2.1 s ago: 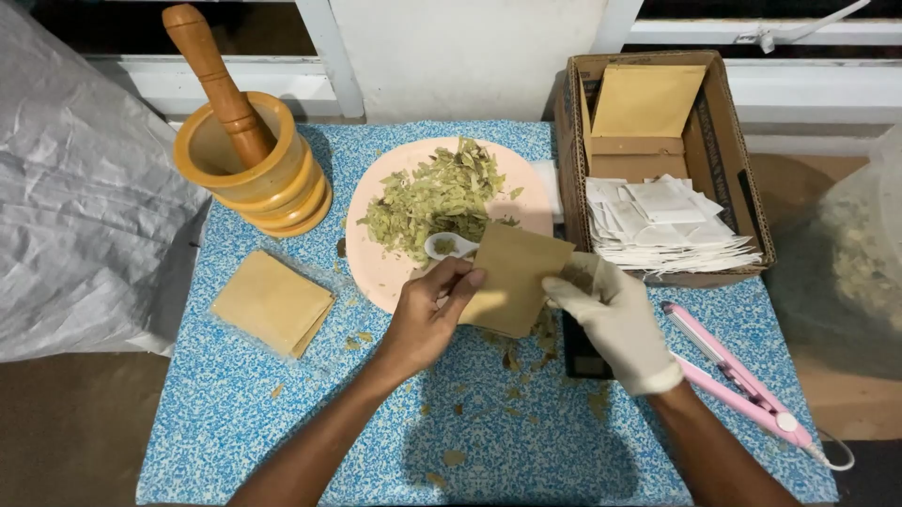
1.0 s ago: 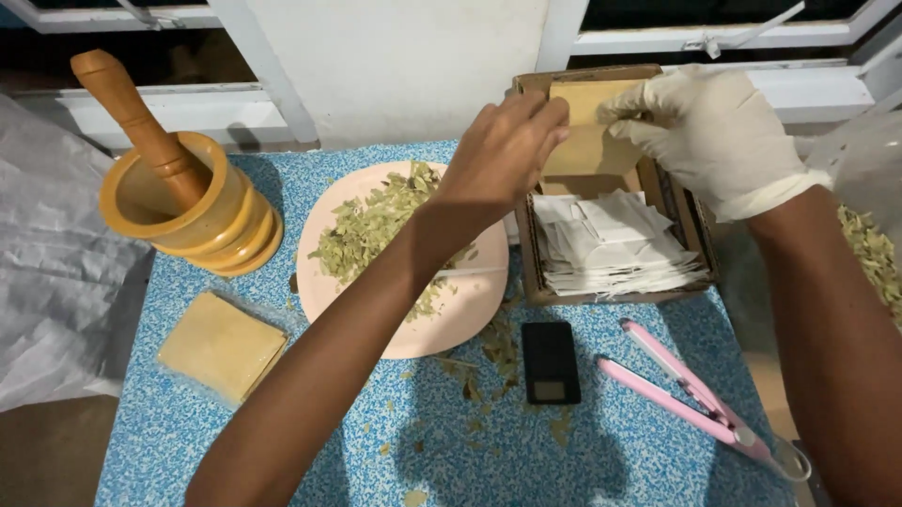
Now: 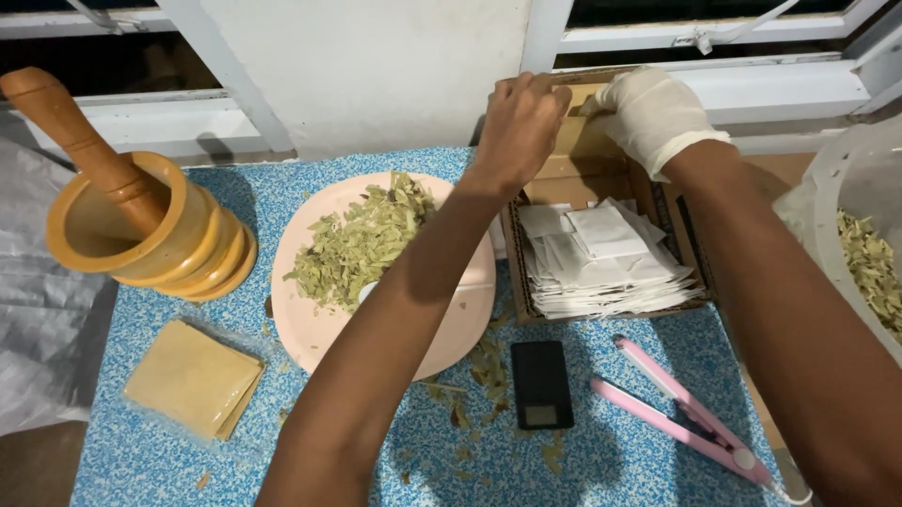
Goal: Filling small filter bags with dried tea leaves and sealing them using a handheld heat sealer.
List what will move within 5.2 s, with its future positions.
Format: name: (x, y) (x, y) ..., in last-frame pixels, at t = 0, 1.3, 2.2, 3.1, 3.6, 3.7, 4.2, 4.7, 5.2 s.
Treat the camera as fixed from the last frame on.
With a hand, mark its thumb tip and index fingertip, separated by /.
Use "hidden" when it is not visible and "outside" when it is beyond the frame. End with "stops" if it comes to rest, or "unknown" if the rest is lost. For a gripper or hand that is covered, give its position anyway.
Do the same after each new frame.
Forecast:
white filter tea bag: (605, 232) (605, 232) (625, 232) (439, 337) (433, 374) (437, 375) (441, 380) (454, 405) (452, 413)
left hand: (553, 114)/(564, 102) (526, 117)/(555, 100) (598, 223)/(603, 227) (437, 319)/(441, 309) (445, 360)/(438, 348) (442, 361)/(436, 353) (448, 369)/(441, 364) (448, 390)/(457, 396) (439, 386)/(459, 391)
right hand: (607, 124)/(585, 121) (577, 192)/(578, 183) (621, 244)/(624, 241) (439, 329)/(426, 303) (449, 371)/(454, 360) (456, 371)/(462, 358) (463, 379)/(461, 363) (475, 390)/(463, 380) (474, 379)/(471, 369)

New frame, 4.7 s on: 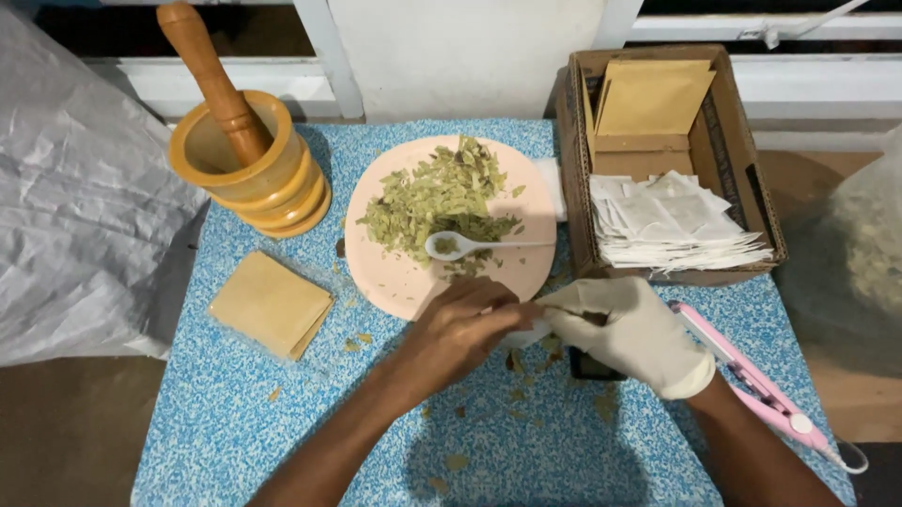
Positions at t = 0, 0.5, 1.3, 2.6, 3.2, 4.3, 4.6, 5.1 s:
white filter tea bag: (524, 332) (522, 338) (528, 333) (520, 330) (522, 322) (530, 316) (548, 325) (549, 319)
left hand: (516, 323)/(526, 327) (509, 316)/(528, 321) (524, 335)/(549, 324) (511, 311)/(533, 306) (515, 305)/(516, 295) (512, 297)/(521, 296) (517, 305)/(533, 305) (526, 310)/(516, 266)
right hand: (544, 321)/(532, 313) (544, 311)/(539, 305) (536, 320)/(525, 302) (545, 321)/(534, 299) (537, 302)/(530, 282) (551, 296)/(552, 278) (555, 296)/(559, 282) (543, 305)/(543, 289)

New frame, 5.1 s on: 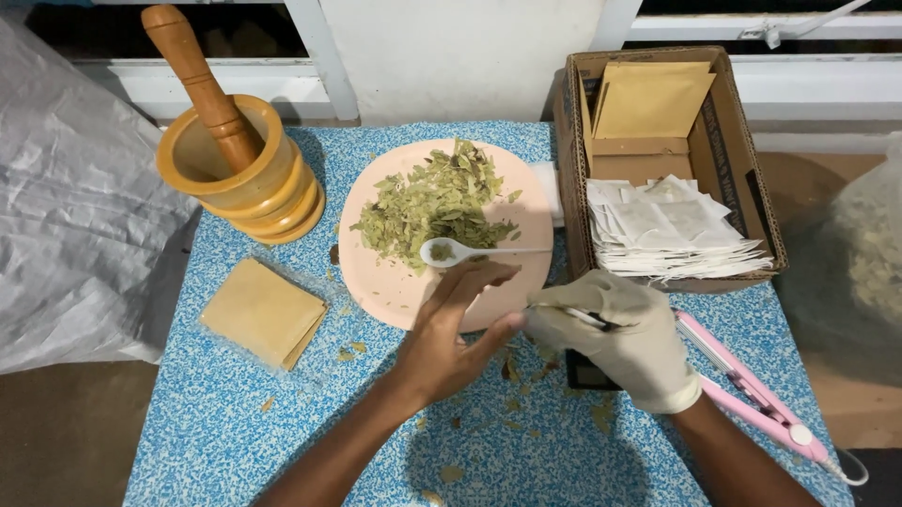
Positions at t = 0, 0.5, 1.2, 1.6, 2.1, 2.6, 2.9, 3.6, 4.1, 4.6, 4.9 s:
white filter tea bag: (544, 328) (524, 330) (517, 317) (522, 317) (517, 314) (517, 315) (521, 303) stops
pink handheld heat sealer: (743, 389) (743, 389) (743, 389) (743, 389) (743, 389) (743, 389) (743, 389) (714, 375) (697, 376) (602, 329) (558, 308)
left hand: (520, 319)/(510, 274) (520, 322)/(522, 301) (511, 311)/(513, 305) (505, 305)/(507, 295) (500, 300)/(504, 292) (500, 297)/(502, 288) (495, 290)/(497, 281) (495, 303)/(499, 283) (497, 302)/(495, 283) (495, 297)/(493, 278) (499, 302)/(500, 287)
right hand: (538, 315)/(537, 298) (539, 310)/(534, 304) (534, 301)/(534, 288) (540, 298)/(545, 292) (540, 298)/(547, 277) (544, 303)/(552, 281) (564, 319)/(576, 274) (697, 407)/(733, 344) (674, 399)/(711, 341) (578, 352)/(609, 268) (536, 338)/(559, 254)

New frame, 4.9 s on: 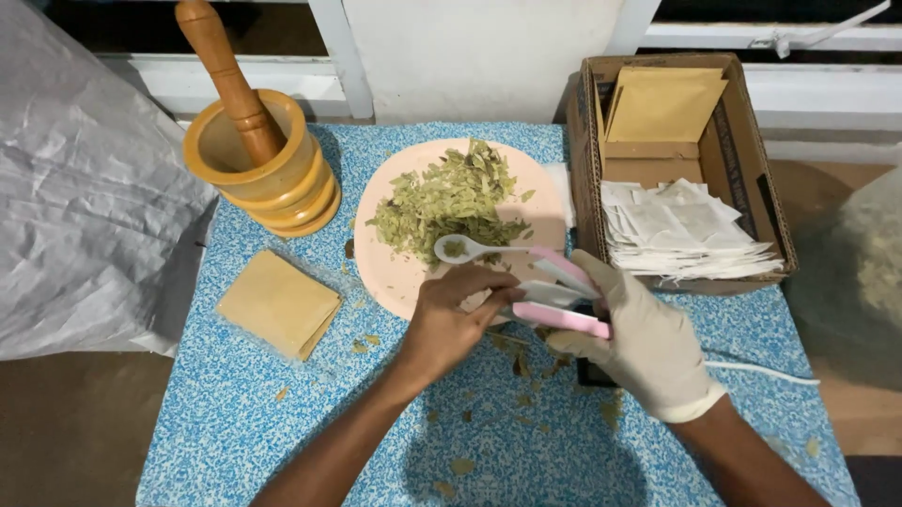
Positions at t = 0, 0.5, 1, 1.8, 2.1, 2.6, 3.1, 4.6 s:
white filter tea bag: (534, 297) (537, 312) (533, 320) stops
left hand: (514, 296)/(516, 281) (518, 304)/(520, 287) (521, 308)/(524, 293) (522, 307)/(524, 294) (523, 306)/(526, 300) stops
right hand: (550, 333)/(574, 252) (559, 332)/(562, 267) (565, 333)/(569, 281) (570, 334)/(573, 287) (571, 322)/(585, 304) (560, 316)/(577, 297) (549, 314)/(566, 296) (563, 319)/(579, 305)

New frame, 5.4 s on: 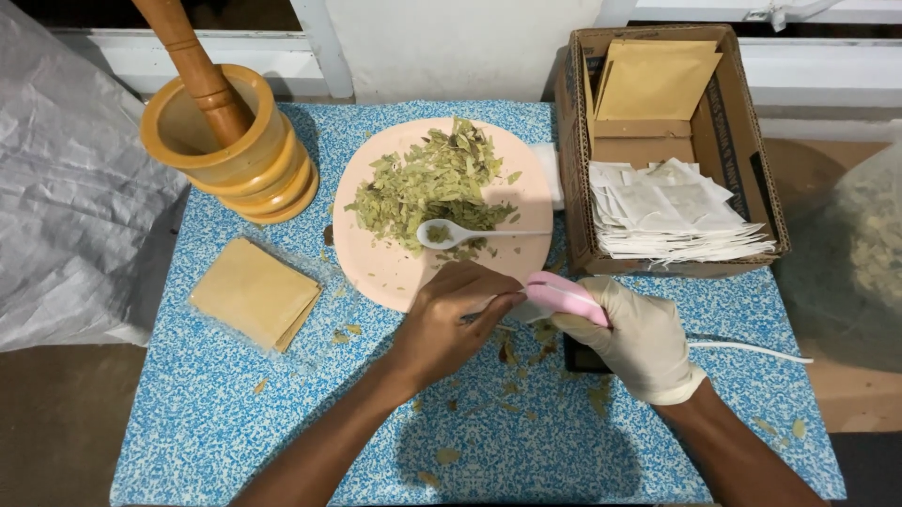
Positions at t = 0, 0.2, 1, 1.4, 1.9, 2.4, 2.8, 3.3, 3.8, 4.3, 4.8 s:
right hand: (539, 305)/(559, 288) (557, 308)/(572, 294) (545, 312)/(564, 295) (547, 309)/(564, 293) (549, 312)/(567, 293) (551, 311)/(569, 292) stops

